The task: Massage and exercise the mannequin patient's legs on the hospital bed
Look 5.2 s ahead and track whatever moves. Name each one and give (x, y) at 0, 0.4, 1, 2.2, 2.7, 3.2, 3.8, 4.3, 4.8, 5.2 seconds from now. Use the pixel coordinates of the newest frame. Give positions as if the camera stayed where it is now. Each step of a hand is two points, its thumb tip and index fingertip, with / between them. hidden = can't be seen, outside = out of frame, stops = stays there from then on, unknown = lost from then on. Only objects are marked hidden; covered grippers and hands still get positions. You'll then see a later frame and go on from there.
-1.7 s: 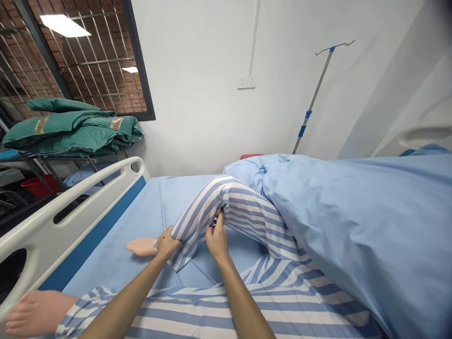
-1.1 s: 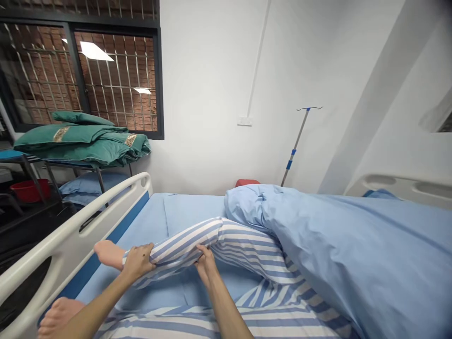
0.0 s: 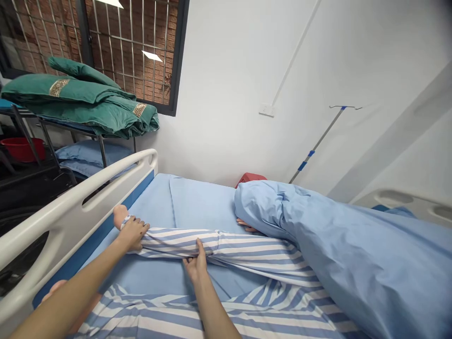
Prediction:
mannequin leg in striped pajamas: (187, 318) (187, 318) (187, 318) (187, 318) (187, 318) (212, 320) (213, 313) (217, 313) (241, 289) (245, 300)
left hand: (140, 244)/(147, 230) (139, 243)/(147, 232) (139, 239)/(147, 233) (143, 249)/(159, 232) (142, 336)/(157, 297) outside/(138, 305) (123, 333)/(149, 300) outside/(141, 312) outside/(175, 305) outside/(178, 309)
right hand: (199, 241)/(194, 240) (191, 243)/(192, 248) (184, 262)/(183, 261) (175, 247)/(181, 232) (197, 289)/(195, 272) unknown

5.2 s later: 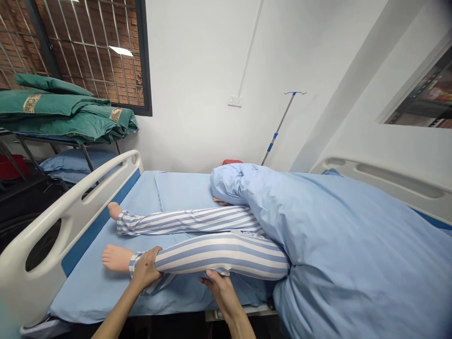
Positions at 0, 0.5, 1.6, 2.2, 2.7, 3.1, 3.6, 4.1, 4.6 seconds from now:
mannequin leg in striped pajamas: (220, 251) (223, 251) (209, 262) (227, 245) (228, 251) (210, 264) (202, 270) (227, 239) (228, 241)
right hand: (210, 269)/(208, 263) (214, 269)/(211, 260) (202, 287)/(198, 277) (216, 271)/(213, 257) (218, 273)/(213, 264) (201, 278)/(197, 273) (199, 285)/(191, 279) (235, 262)/(219, 247) (225, 266)/(219, 252)

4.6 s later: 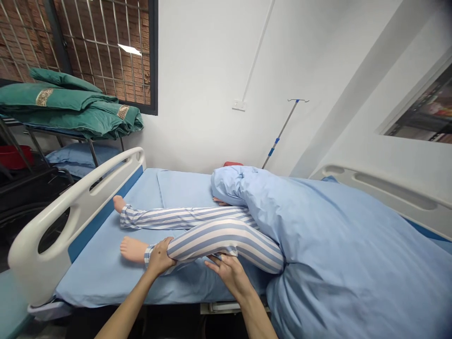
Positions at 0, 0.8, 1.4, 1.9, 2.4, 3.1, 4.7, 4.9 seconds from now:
mannequin leg in striped pajamas: (226, 236) (200, 256) (194, 257) (194, 249) (194, 259) (194, 264) stops
left hand: (172, 259)/(174, 241) (127, 258)/(141, 242) (124, 254)/(139, 242) (128, 242)/(142, 231) (124, 259)/(140, 247) (126, 262)/(138, 250) unknown
right hand: (223, 256)/(217, 244) (195, 264)/(193, 262) (186, 260)/(183, 259) (185, 252)/(179, 252) (184, 263)/(180, 264) (181, 308)/(181, 304) (213, 247)/(212, 249) (213, 247)/(212, 249)

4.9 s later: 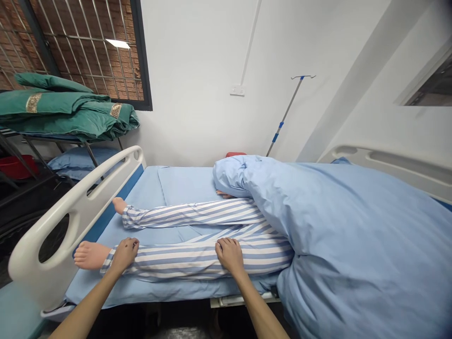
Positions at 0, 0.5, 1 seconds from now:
left hand: (137, 243)/(139, 245) (136, 249)/(142, 245) (155, 241)/(156, 246)

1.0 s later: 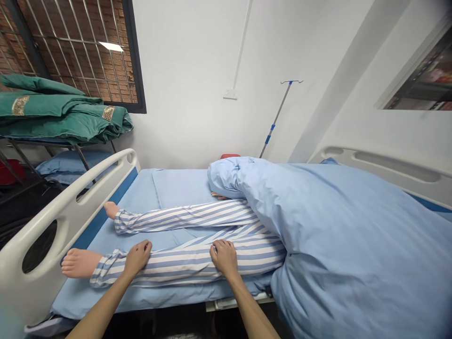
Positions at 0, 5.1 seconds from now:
right hand: (214, 246)/(213, 247) (110, 227)/(117, 215)

